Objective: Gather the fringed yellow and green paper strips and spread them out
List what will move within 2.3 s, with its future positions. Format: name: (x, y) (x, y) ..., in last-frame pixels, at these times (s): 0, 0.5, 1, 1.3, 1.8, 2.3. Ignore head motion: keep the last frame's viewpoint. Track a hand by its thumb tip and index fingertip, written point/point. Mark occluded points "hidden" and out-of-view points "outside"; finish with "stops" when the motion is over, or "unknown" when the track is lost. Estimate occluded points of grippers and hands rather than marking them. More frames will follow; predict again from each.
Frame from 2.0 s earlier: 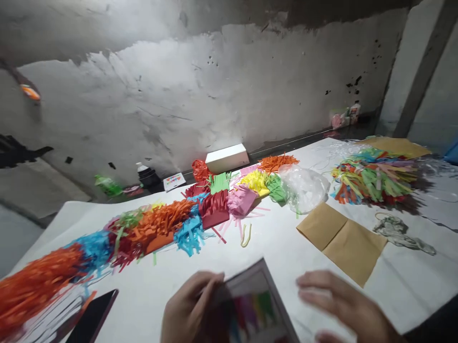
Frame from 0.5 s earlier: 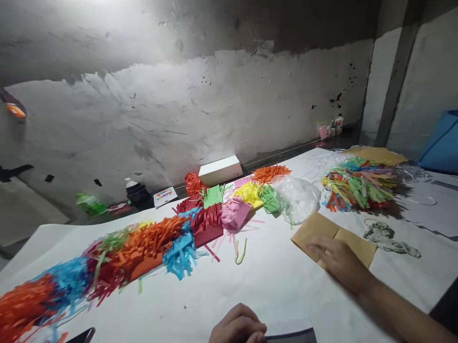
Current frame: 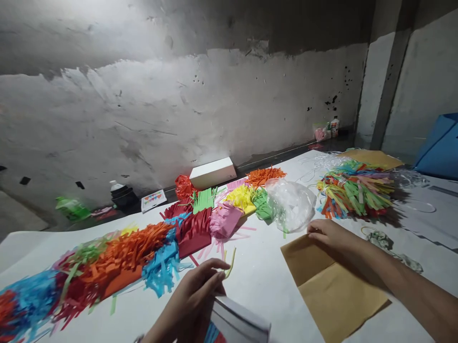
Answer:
colour-printed paper sheets: (235, 324) outside outside outside outside outside
folded brown paper: (333, 284) (292, 298) (286, 307) (283, 303) (283, 303) (282, 299)
left hand: (231, 277)/(234, 275) (279, 291)/(284, 303) (279, 321)/(274, 331) (287, 310)/(292, 322) (289, 316)/(275, 331) (279, 292)/(262, 313)
right hand: (307, 237)/(310, 240) (300, 269)/(288, 264) (289, 299)/(285, 300) (289, 301)/(284, 306) (294, 305)/(295, 314) (297, 300)/(295, 306)

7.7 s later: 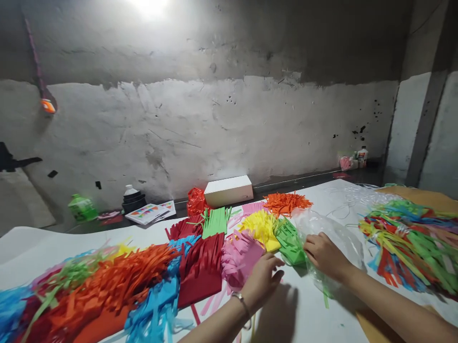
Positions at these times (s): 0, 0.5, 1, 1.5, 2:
green fringed paper bunch: (290, 242) (288, 234) (288, 237) (292, 238) (308, 244)
left hand: (281, 276)/(286, 269) (291, 264)/(294, 260) (292, 265)/(295, 261) (289, 232)/(287, 234) (276, 196)/(274, 196)
right hand: (305, 250)/(306, 254) (296, 260)/(286, 251) (300, 262)/(298, 260) (307, 260)/(309, 268) unknown

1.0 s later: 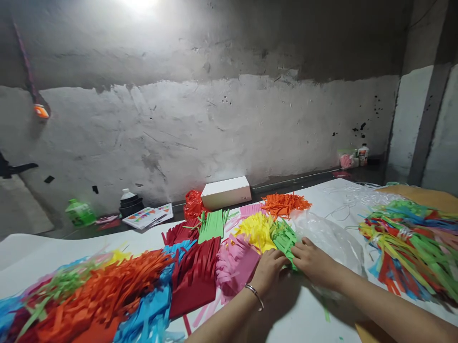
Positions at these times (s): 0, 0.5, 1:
green fringed paper bunch: (285, 242) (288, 244) (305, 250)
left hand: (289, 272)/(292, 267) (286, 237)/(284, 239) (272, 199)/(270, 199)
right hand: (297, 268)/(295, 267) (303, 267)/(306, 275) unknown

